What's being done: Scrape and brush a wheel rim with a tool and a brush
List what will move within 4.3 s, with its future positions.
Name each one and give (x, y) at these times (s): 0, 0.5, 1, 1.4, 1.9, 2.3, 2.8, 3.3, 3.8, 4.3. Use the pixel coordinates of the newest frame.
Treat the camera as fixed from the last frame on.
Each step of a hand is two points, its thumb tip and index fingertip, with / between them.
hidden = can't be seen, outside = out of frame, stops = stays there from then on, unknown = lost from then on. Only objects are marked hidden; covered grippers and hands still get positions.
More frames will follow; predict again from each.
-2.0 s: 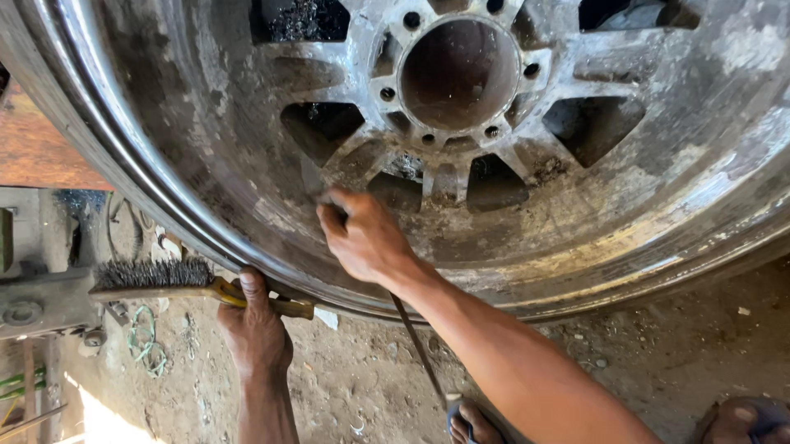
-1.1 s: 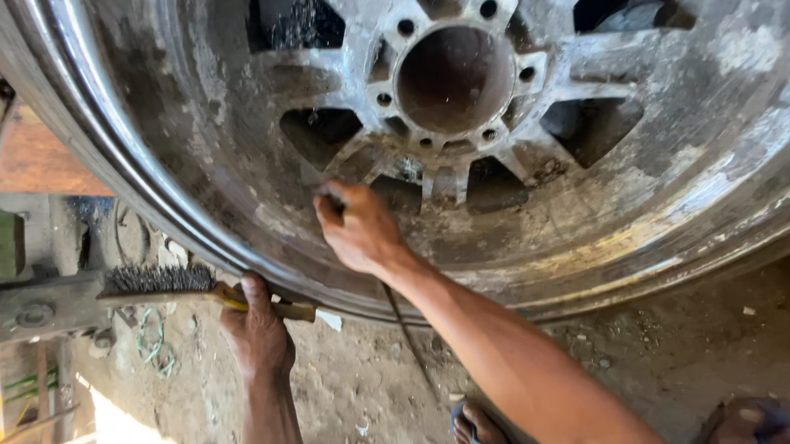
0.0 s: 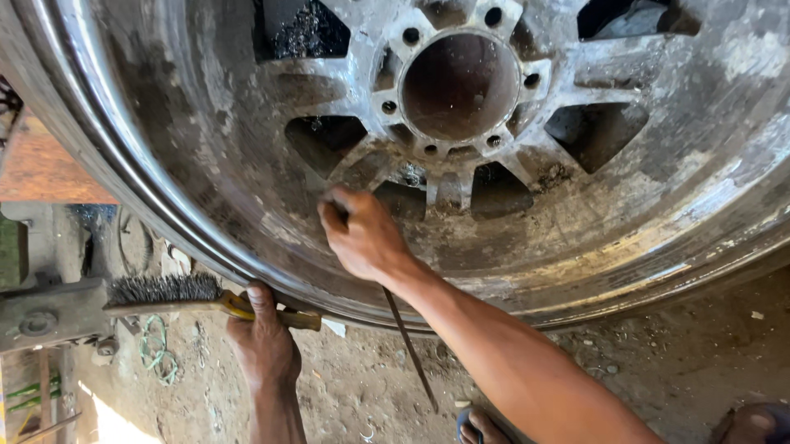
long thin metal scraper: (388, 295) (390, 294) (383, 283) (389, 287) (392, 291) (382, 274) (385, 289) (387, 287) (384, 282) (384, 278)
right hand: (325, 213)/(315, 215) (325, 211)/(314, 215) (323, 202)/(309, 201) (327, 206)/(311, 201) (325, 207)/(313, 208) (319, 192)/(309, 194) (325, 204)/(312, 201) (325, 204)/(313, 195) (325, 192)/(312, 192) (325, 194)/(310, 185)

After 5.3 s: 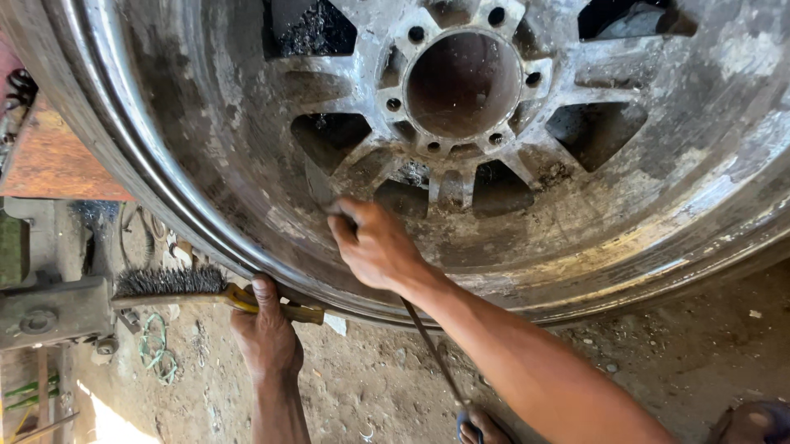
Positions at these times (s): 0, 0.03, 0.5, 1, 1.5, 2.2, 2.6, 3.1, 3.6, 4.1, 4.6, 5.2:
long thin metal scraper: (407, 305) (405, 301) (404, 308) (396, 301) (409, 304) (413, 312) (407, 302) (406, 305) (397, 295) (394, 279) (403, 317) (414, 306)
left hand: (261, 276)/(279, 301) (261, 275)/(279, 304) (260, 274)/(280, 300) (260, 276)/(278, 297) (261, 277)/(276, 285) (261, 277)/(270, 302) (260, 275)/(283, 290) (257, 278)/(277, 290) (260, 278)/(275, 292) (261, 276)/(278, 283) (259, 279)/(272, 282) (259, 275)/(265, 299)
right hand: (336, 221)/(321, 220) (334, 217)/(321, 216) (331, 222)/(319, 225) (329, 217)/(319, 225) (336, 221)/(326, 219) (337, 225)/(324, 226) (333, 217)/(321, 215) (332, 220)/(320, 221) (330, 206)/(315, 199) (329, 193)/(317, 181) (328, 227)/(323, 234) (329, 221)/(320, 227)

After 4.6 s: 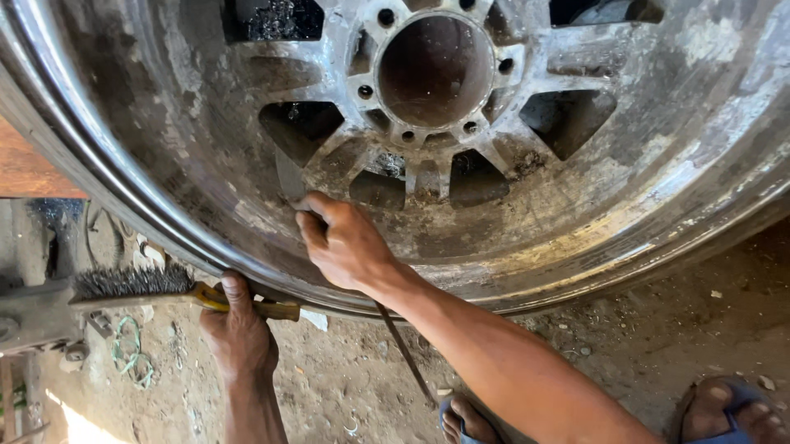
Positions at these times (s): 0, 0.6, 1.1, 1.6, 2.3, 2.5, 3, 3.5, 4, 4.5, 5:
long thin metal scraper: (381, 310) (392, 298) (392, 310) (402, 313) (388, 295) (391, 305) (387, 291) (377, 284) (379, 292) (371, 278) (364, 260)
left hand: (230, 276)/(246, 279) (230, 271)/(240, 296) (233, 272)/(252, 290) (232, 272)/(248, 278) (232, 275)/(251, 285) (232, 272)/(250, 301) (231, 270)/(255, 296) (233, 272)/(257, 291) (232, 271)/(257, 296) (233, 269)/(253, 309) (232, 271)/(256, 296)
right hand: (302, 220)/(297, 227) (302, 214)/(294, 221) (306, 226)/(295, 230) (309, 233)/(301, 235) (303, 209)/(295, 212) (306, 221)/(295, 227) (304, 205)/(294, 200) (303, 197)/(294, 175) (303, 208)/(292, 214) (297, 193)/(286, 182) (297, 175)/(282, 165)

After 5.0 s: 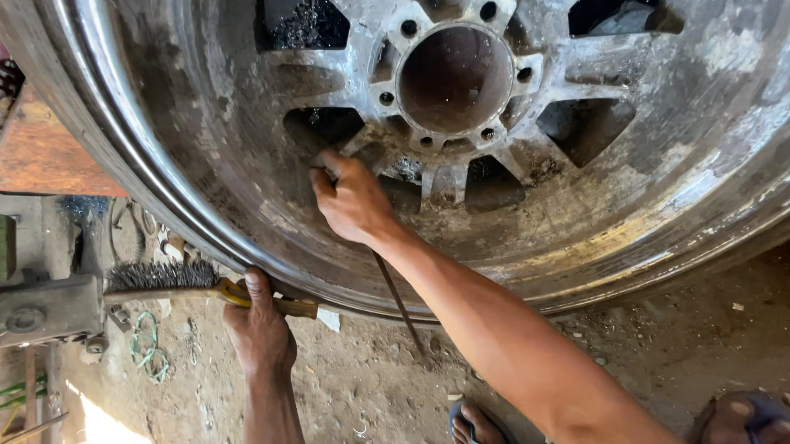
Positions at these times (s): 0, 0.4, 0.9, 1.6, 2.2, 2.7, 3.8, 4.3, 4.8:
yellow-handled wire brush: (211, 291) (214, 290) (214, 291) (148, 307) (346, 241) (348, 205) (194, 337) (221, 295) (220, 292)
long thin metal scraper: (379, 261) (389, 281) (381, 263) (421, 281) (606, 254) (713, 333) (479, 277) (395, 312) (392, 307)
left hand: (253, 268)/(274, 294) (257, 270)/(274, 303) (256, 270)/(268, 310) (217, 316)/(251, 318) (381, 266)/(397, 282) (380, 214)/(396, 226) (234, 348)/(261, 377) (265, 275)/(277, 292) (262, 278)/(275, 300)
right hand: (317, 178)/(303, 167) (320, 199)/(309, 198) (316, 179)/(305, 173) (352, 185)/(342, 174) (575, 141)/(562, 76) (673, 121)/(663, 39) (418, 190)/(393, 193) (323, 226)/(314, 223) (321, 222)/(310, 226)

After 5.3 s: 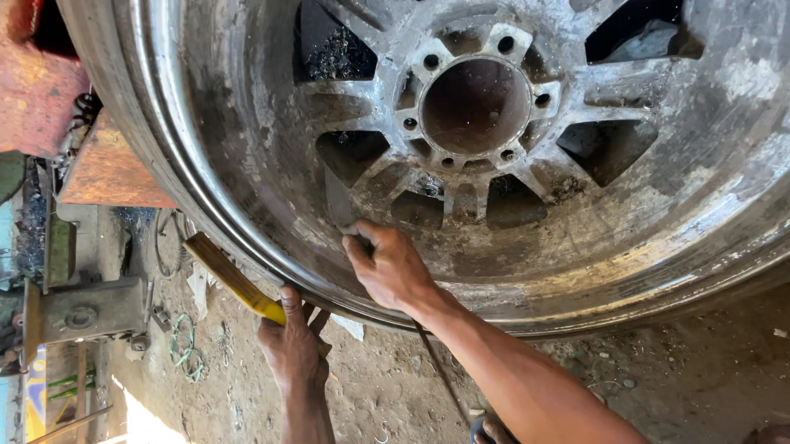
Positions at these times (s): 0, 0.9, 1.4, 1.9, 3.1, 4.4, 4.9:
yellow-handled wire brush: (253, 298) (255, 297) (252, 300) (253, 299) (254, 298) (266, 287) (264, 292)
long thin metal scraper: (418, 327) (413, 321) (409, 317) (404, 308) (423, 322) (417, 286) (417, 300)
left hand: (289, 288)/(301, 308) (290, 285)/(303, 296) (286, 287)/(299, 304) (284, 288)/(300, 296) (288, 287)/(300, 304) (308, 281)/(310, 290) (307, 290)/(310, 302)
right hand: (348, 244)/(339, 248) (350, 240)/(338, 238) (343, 233)/(332, 235) (341, 220)/(332, 218) (348, 237)/(335, 235) (355, 215)/(348, 214) (352, 225)/(343, 224)

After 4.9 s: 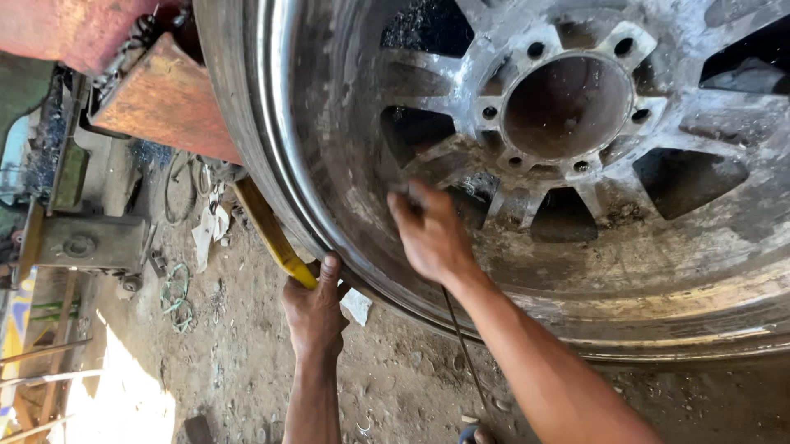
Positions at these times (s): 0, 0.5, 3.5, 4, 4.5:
yellow-handled wire brush: (285, 255) (286, 259) (252, 305) (255, 286) (253, 290)
long thin metal scraper: (446, 294) (439, 274) hidden hidden hidden
left hand: (331, 262)/(328, 274) (330, 257)/(326, 272) (258, 355)/(330, 322) (285, 329)/(324, 328) (277, 338)/(329, 323)
right hand: (394, 204)/(383, 201) (392, 185)/(384, 185) unknown

